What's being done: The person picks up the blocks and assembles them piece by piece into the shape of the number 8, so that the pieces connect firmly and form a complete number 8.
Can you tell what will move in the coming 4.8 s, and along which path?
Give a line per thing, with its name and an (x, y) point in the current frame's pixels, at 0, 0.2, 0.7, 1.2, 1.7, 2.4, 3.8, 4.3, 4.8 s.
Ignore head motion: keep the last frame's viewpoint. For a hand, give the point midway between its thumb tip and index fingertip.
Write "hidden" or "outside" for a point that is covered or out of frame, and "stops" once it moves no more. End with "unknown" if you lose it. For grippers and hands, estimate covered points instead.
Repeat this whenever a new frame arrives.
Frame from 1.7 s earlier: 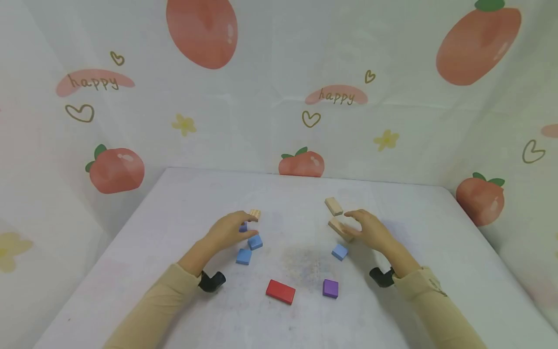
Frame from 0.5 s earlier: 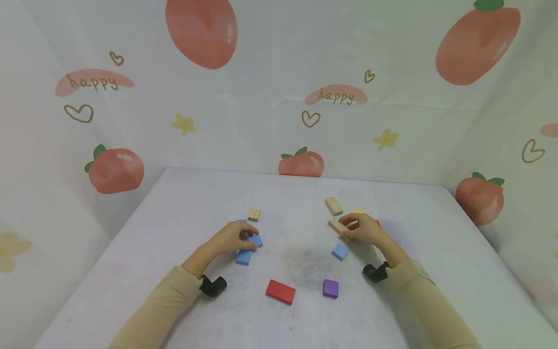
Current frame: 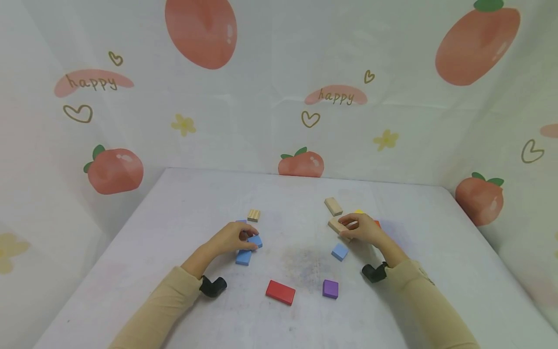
long natural wooden block: (340, 228) (340, 228) (339, 228) (335, 227) (325, 226) (309, 231) (300, 237) stops
right hand: (338, 229) (338, 230) (337, 229) (334, 226) (324, 226) (307, 231) (300, 237) (308, 238) (309, 238)

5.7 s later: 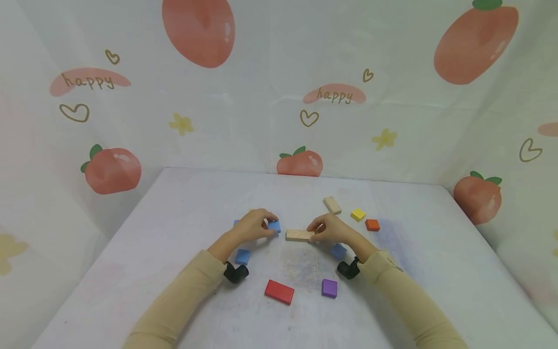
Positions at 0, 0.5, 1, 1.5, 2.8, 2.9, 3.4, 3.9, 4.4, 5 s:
left hand: (273, 228) (278, 226) (280, 226) (281, 227) (278, 223) (276, 223) (265, 230) (245, 246) (240, 258) (238, 259)

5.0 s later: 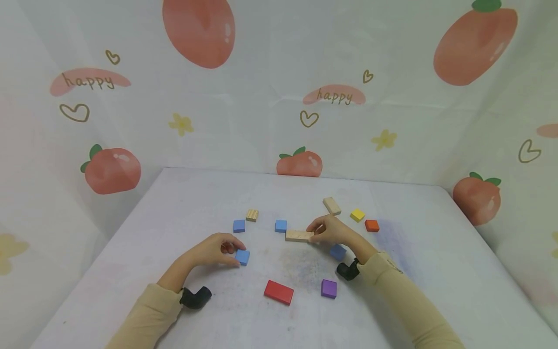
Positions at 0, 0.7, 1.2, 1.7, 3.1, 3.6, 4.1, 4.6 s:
small blue square block: (242, 257) (247, 252) (258, 248) (269, 245) (280, 243) stops
left hand: (238, 260) (244, 255) (255, 250) (267, 247) (278, 246) stops
right hand: (307, 238) (307, 238) (307, 238) (307, 238) (307, 238) (307, 237) (310, 236) (327, 230)

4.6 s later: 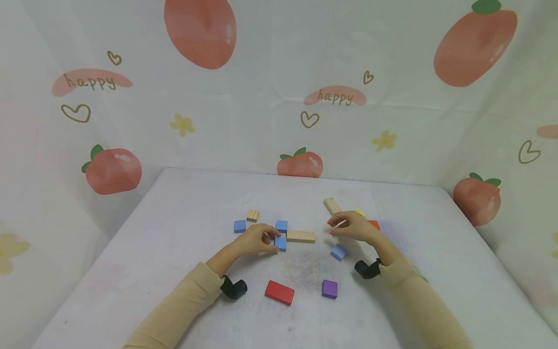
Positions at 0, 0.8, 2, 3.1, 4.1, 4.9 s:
small orange-red square block: (374, 225) (374, 225) (372, 226) (369, 223) (349, 221) (333, 224)
right hand: (328, 230) (364, 223) (373, 228) (369, 226) (349, 225) (334, 227)

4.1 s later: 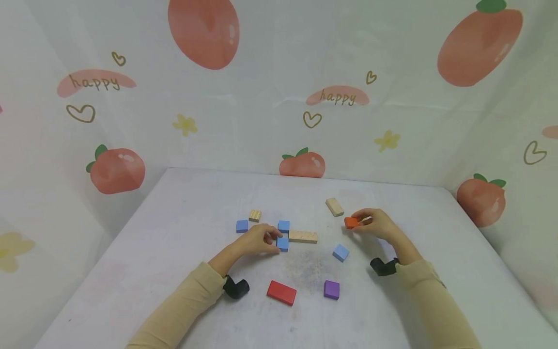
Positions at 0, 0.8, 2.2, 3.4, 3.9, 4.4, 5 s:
small orange-red square block: (351, 222) (336, 224) (322, 228) stops
right hand: (351, 226) (336, 228) (322, 232) (321, 232) (320, 232) (323, 232) (332, 238)

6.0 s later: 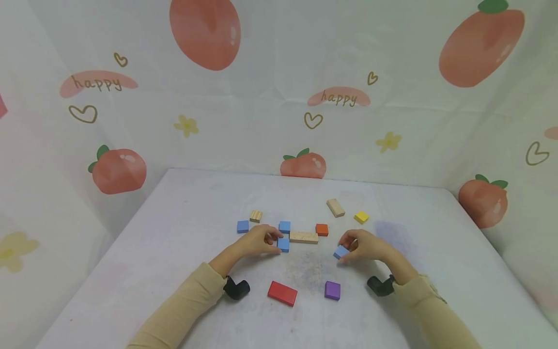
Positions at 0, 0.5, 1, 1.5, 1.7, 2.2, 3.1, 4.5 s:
small blue square block: (341, 253) (342, 252) (340, 251) (334, 250) (332, 250) (328, 250) stops
right hand: (339, 256) (339, 256) (337, 255) (331, 253) (329, 253) (326, 252) (322, 252) (321, 252)

